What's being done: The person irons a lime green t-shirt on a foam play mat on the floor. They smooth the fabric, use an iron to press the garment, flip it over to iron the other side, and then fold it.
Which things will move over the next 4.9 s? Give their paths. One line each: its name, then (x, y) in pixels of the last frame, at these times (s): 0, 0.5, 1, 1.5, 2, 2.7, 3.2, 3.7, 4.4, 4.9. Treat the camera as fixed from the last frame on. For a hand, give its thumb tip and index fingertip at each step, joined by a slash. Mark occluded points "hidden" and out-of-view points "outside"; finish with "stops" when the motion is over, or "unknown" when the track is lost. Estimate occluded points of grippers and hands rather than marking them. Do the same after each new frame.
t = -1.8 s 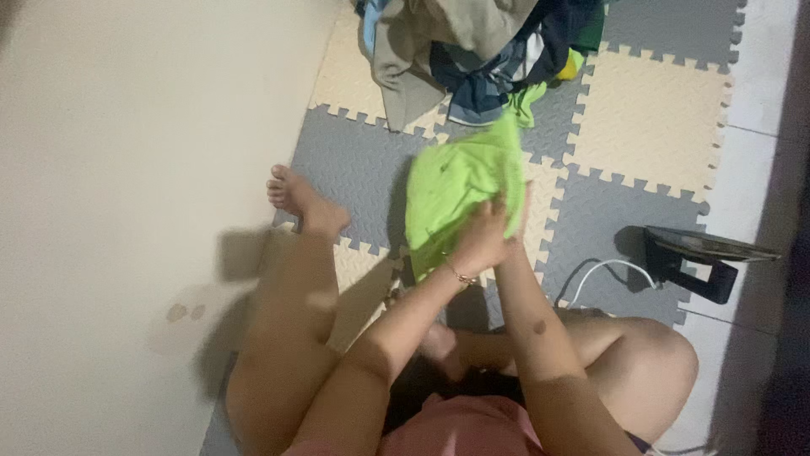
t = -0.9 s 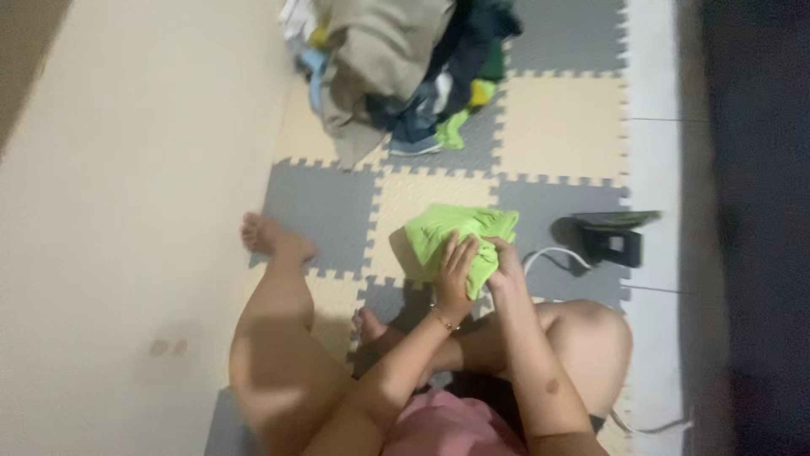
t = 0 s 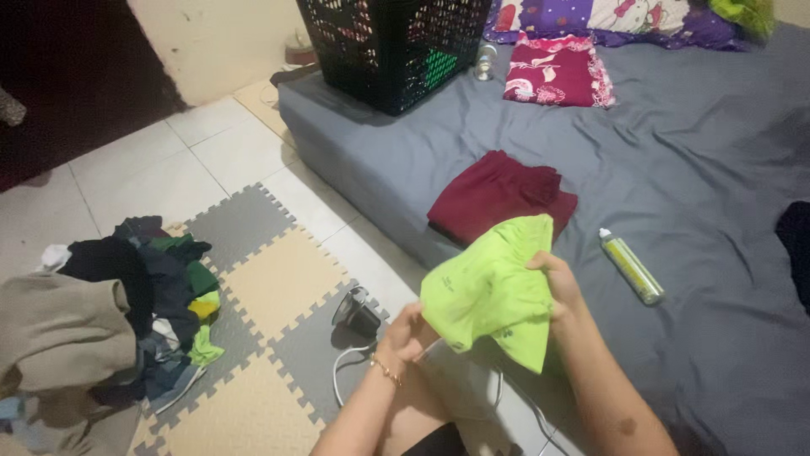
folded lime green garment: (494, 289) (504, 286) (518, 221) (512, 208) (517, 211) (519, 196) (519, 196) hidden hidden hidden
lime green printed t-shirt: (205, 347) (205, 347) (205, 347) (205, 347) (205, 347) (205, 347) (205, 347) (205, 347) (187, 359) (182, 434)
left hand: (418, 300)/(451, 296) (443, 260)/(472, 250) (466, 215)/(453, 204) (457, 209)/(456, 191) (447, 227)/(424, 213) (442, 261)/(427, 235) (271, 445)/(265, 435) outside outside (213, 432)/(228, 428)
right hand: (530, 264)/(499, 243) (554, 276)/(518, 256) (544, 233)/(535, 212) (560, 178)/(576, 162) (503, 272)/(526, 249) (486, 288)/(504, 256) (333, 386)/(326, 362) (277, 436)/(275, 426) (213, 367)/(217, 362) (255, 448)/(256, 444)

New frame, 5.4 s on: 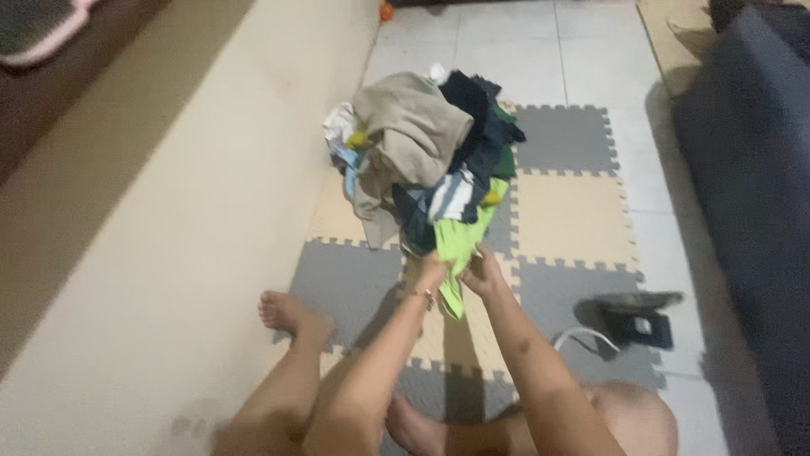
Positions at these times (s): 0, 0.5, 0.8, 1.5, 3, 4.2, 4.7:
lime green printed t-shirt: (457, 247) (477, 136) (458, 134) (472, 187) (428, 315) (466, 345) (463, 336)
pile of mixed clothes: (424, 152) (426, 144) (438, 121) (426, 174) stops
left hand: (451, 260)/(450, 251) (456, 233)/(428, 209) (490, 105)/(464, 80) (362, 40)/(396, 40) (410, 296)/(408, 300) (451, 304)/(453, 293) (432, 302)/(421, 277)
right hand: (474, 244)/(457, 246) (487, 117)/(491, 115) (481, 95)/(482, 84) (481, 210)/(499, 191) (465, 334)/(466, 315) (474, 331)/(473, 303) (497, 316)/(499, 301)

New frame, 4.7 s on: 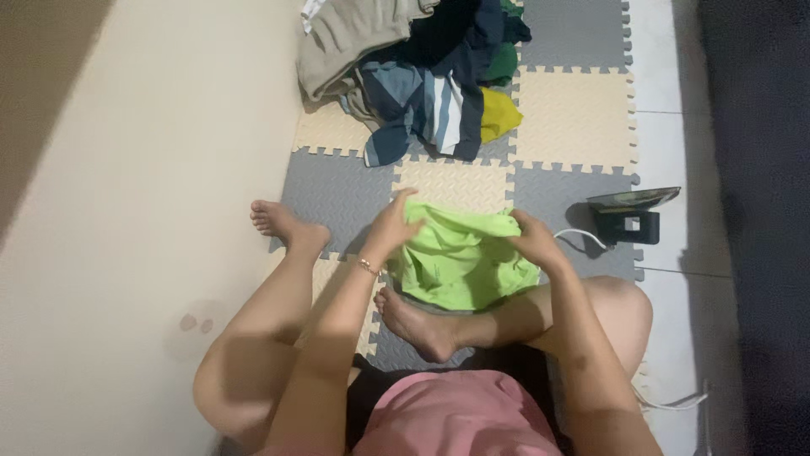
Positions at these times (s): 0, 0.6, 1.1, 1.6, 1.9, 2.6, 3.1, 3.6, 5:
lime green printed t-shirt: (461, 257) (457, 254) (442, 238) (441, 212) (435, 190) (423, 234) (449, 250) (438, 214) (438, 214)
pile of mixed clothes: (415, 66) (415, 66) (415, 66) (415, 66) (415, 66) (415, 66) (415, 66) (415, 66) (403, 2)
left hand: (426, 222)/(415, 196) (434, 209)/(440, 210) (400, 171)/(427, 177) (372, 138)/(401, 142) (324, 122)/(352, 119) (286, 171)/(283, 151) (424, 235)/(429, 201) (346, 124)/(348, 109) (428, 123)/(429, 115)
right hand: (498, 235)/(500, 219) (453, 263)/(458, 240) (452, 227)/(452, 208) (469, 192)/(470, 179) (505, 194)/(517, 181) (595, 199)/(590, 193) (499, 235)/(500, 224) (513, 207)/(515, 205) (448, 148)/(446, 139)

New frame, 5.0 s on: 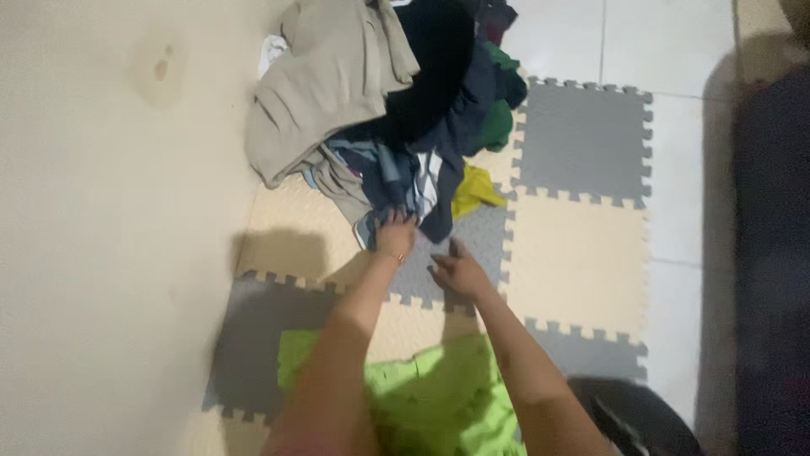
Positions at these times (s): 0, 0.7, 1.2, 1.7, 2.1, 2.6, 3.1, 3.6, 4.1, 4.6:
lime green printed t-shirt: (430, 399) (432, 423) (413, 420) (409, 427) (434, 417) (442, 404) (436, 404) (429, 397) (414, 402) outside
pile of mixed clothes: (390, 111) (384, 291) stops
left hand: (413, 227)/(415, 214) (457, 380)/(456, 351) (394, 408)/(389, 381) (387, 426)/(397, 395) (400, 393)/(402, 381) (395, 343)/(379, 335) (358, 361)/(356, 352) (324, 325)/(310, 309) (305, 323)/(296, 303) (258, 392)/(268, 366)
right hand: (436, 272)/(435, 255) (492, 384)/(488, 367) (514, 396)/(513, 385) (491, 427)/(492, 429) (513, 399)/(524, 381) (545, 373)/(546, 361) (518, 381)/(530, 374) (545, 388)/(551, 358) (527, 404)/(526, 386) outside

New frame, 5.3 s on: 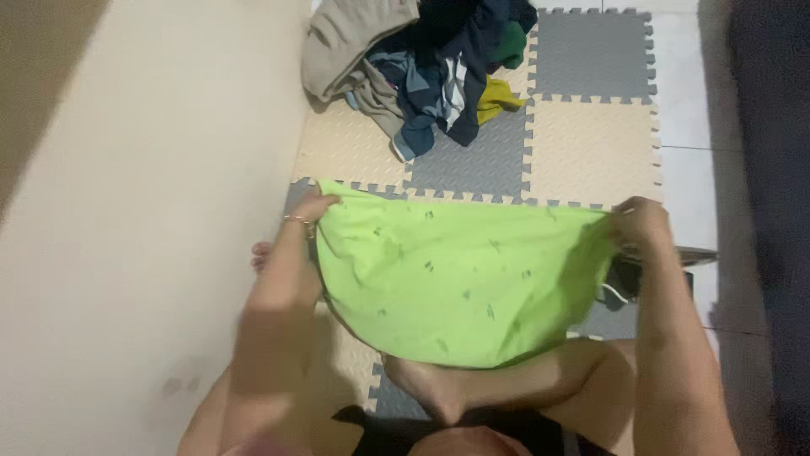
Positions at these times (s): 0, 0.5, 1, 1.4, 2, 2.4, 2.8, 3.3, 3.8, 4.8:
lime green printed t-shirt: (458, 272) (469, 222) (464, 209) (464, 209) (464, 209) (464, 209) (464, 209) (457, 213) (456, 194) (463, 178)
black clothes iron: (677, 269) (677, 269) (677, 269) (647, 253) (727, 315) (753, 340) (743, 335) stops
left hand: (344, 191)/(338, 177) (346, 137)/(334, 135) (439, 225)/(432, 199) (563, 296)/(582, 270) (591, 308)/(611, 289) (462, 294)/(468, 282) (409, 283)/(403, 286) (372, 265)/(369, 267) (351, 212)/(349, 211) (364, 221)/(364, 213)
right hand: (607, 220)/(616, 216) (608, 164)/(614, 162) (544, 216)/(555, 190) (645, 280)/(674, 271) (726, 330)/(749, 336) (721, 348)/(734, 365) (560, 293)/(574, 298) (552, 294)/(573, 277) (585, 235)/(589, 237) (572, 231)/(584, 229)

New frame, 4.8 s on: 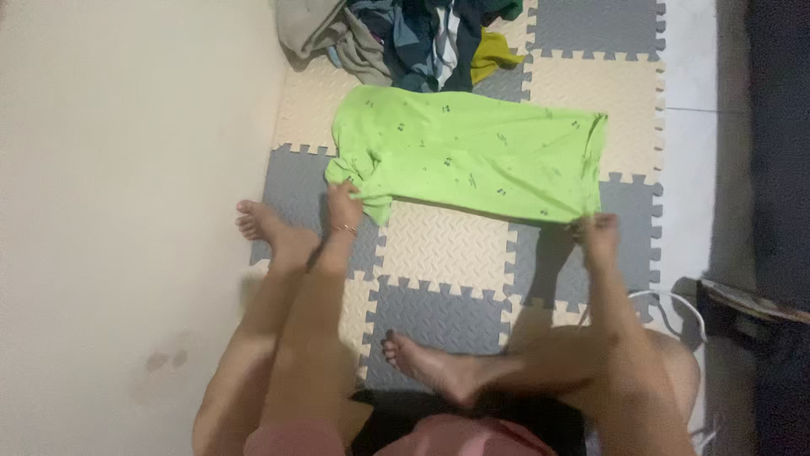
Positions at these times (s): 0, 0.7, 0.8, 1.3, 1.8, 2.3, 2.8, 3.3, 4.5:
lime green printed t-shirt: (466, 155) (462, 192) (464, 192) (463, 217) (466, 213) (473, 182) (466, 178) (470, 176) (472, 162)
left hand: (357, 200)/(356, 191) (350, 261)/(355, 254) (346, 254)/(351, 246) (357, 183)/(363, 172) (383, 107)/(382, 81) (375, 78)/(367, 60) (453, 226)/(446, 194) (402, 257)/(391, 227) (358, 255)/(361, 243)
right hand: (581, 215)/(593, 213) (567, 309)/(565, 308) (567, 307)/(573, 306) (599, 191)/(602, 191) (580, 131)/(590, 120) (606, 94)/(607, 73) (492, 218)/(506, 197) (596, 243)/(608, 241) (610, 243)/(617, 246)

